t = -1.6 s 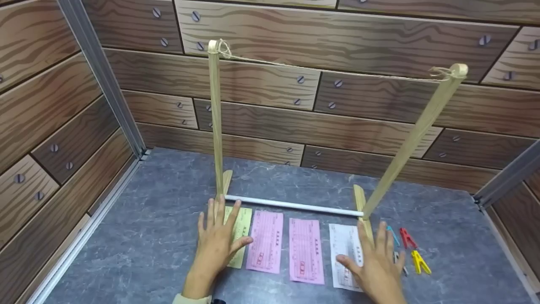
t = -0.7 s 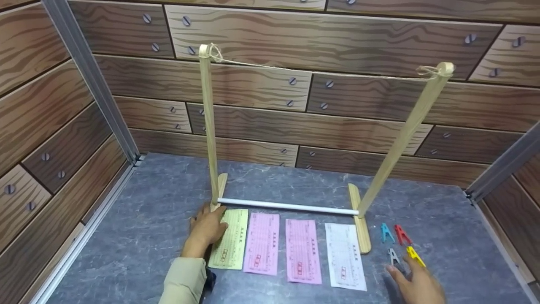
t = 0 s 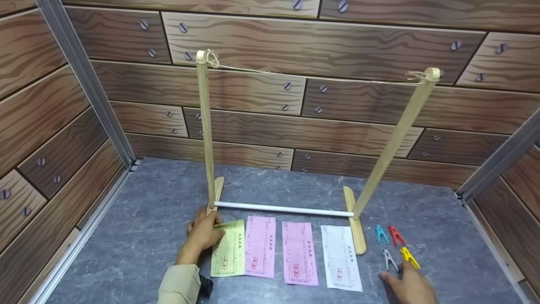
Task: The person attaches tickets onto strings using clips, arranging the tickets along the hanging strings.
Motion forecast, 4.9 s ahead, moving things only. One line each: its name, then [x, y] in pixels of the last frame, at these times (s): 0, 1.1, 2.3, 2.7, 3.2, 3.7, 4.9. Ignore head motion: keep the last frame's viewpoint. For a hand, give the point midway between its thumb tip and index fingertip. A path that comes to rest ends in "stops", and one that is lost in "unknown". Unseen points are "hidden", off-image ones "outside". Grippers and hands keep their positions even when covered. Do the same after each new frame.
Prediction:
yellow-green ticket: [229, 248] [226, 234] [220, 209] [220, 210] [226, 202] [228, 194] [230, 136]
gray clip: [389, 260] [393, 262] [393, 246] [396, 246] [398, 245] [397, 241] [380, 206]
left hand: [231, 229] [228, 212] [220, 196] [221, 186] [225, 178] [227, 171] [227, 108]
right hand: [395, 275] [400, 275] [403, 243] [406, 238] [406, 236] [405, 233] [386, 201]

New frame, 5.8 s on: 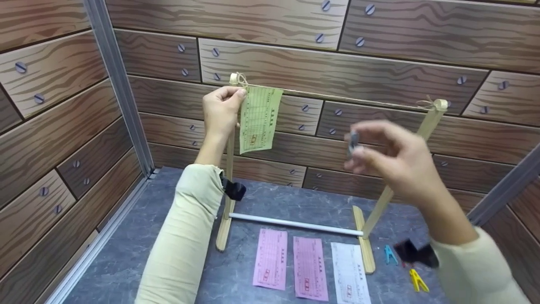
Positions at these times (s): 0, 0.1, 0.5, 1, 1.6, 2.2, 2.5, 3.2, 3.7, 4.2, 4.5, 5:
gray clip: [353, 144] [345, 129] [314, 83] [290, 74] [279, 66] [267, 68] [268, 72] [261, 77] [258, 82] [258, 89] stops
left hand: [255, 98] [254, 98] [252, 96] [251, 99] [252, 98] [252, 98] [251, 100] [253, 97] [252, 97] [253, 105] [252, 143] [260, 204]
right hand: [357, 148] [350, 134] [319, 85] [295, 75] [282, 66] [273, 68] [275, 68] [268, 73] [264, 83] [274, 86] [298, 111] [367, 203]

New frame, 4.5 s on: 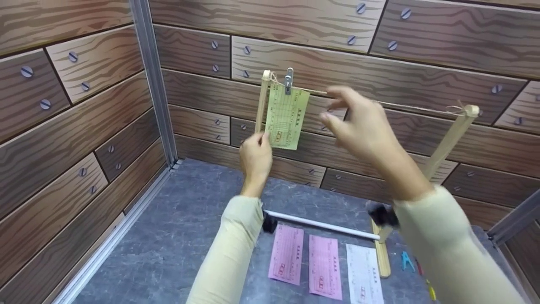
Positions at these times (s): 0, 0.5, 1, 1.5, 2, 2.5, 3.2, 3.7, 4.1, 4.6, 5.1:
blue clip: [407, 260] [407, 260] [407, 260] [407, 260] [410, 261] [410, 261] [411, 260] [412, 261] [408, 262] [400, 262] [393, 236]
left hand: [277, 140] [280, 200] [282, 225] [287, 233] [285, 242] [285, 243] [285, 232] stops
right hand: [329, 110] [394, 205] [417, 238] [415, 263] [410, 265] [410, 268] [412, 267] [413, 270] [413, 271] [409, 261] [403, 234]

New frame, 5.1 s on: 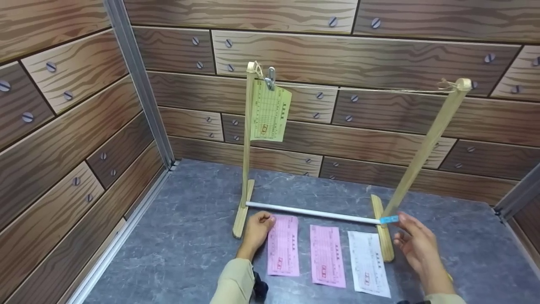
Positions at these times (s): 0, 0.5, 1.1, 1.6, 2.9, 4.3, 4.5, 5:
pink ticket: [283, 245] [290, 204] [303, 155] [311, 130] [312, 125] [309, 129] stops
blue clip: [389, 220] [388, 196] [385, 157] [390, 140] [354, 86] [315, 91] stops
left hand: [282, 222] [288, 185] [299, 132] [305, 102] [305, 99] [305, 101] [304, 101] [304, 97]
right hand: [403, 216] [398, 189] [395, 155] [401, 137] [362, 85] [319, 88] [317, 90] [340, 89]

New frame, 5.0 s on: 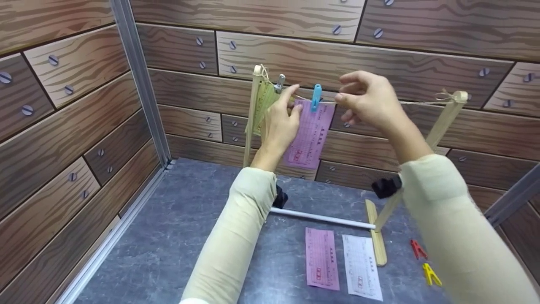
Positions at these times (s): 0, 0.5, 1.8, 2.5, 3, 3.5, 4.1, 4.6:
left hand: [306, 102] [302, 126] [309, 229] [314, 241] [311, 232] stops
right hand: [343, 96] [380, 129] [431, 254] [434, 287] unknown

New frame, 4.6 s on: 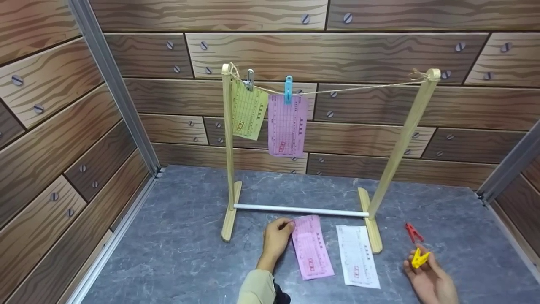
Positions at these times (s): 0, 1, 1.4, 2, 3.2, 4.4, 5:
pink ticket: [311, 247] [310, 224] [316, 193] [326, 162] [333, 137] [337, 129] [337, 133]
yellow clip: [419, 258] [418, 260] [418, 259] [422, 259] [421, 175] [369, 88] [338, 86]
left hand: [301, 224] [306, 201] [312, 171] [320, 138] [323, 110] [324, 102] [324, 105]
right hand: [426, 249] [425, 252] [428, 253] [430, 253] [433, 173] [378, 85] [346, 83]

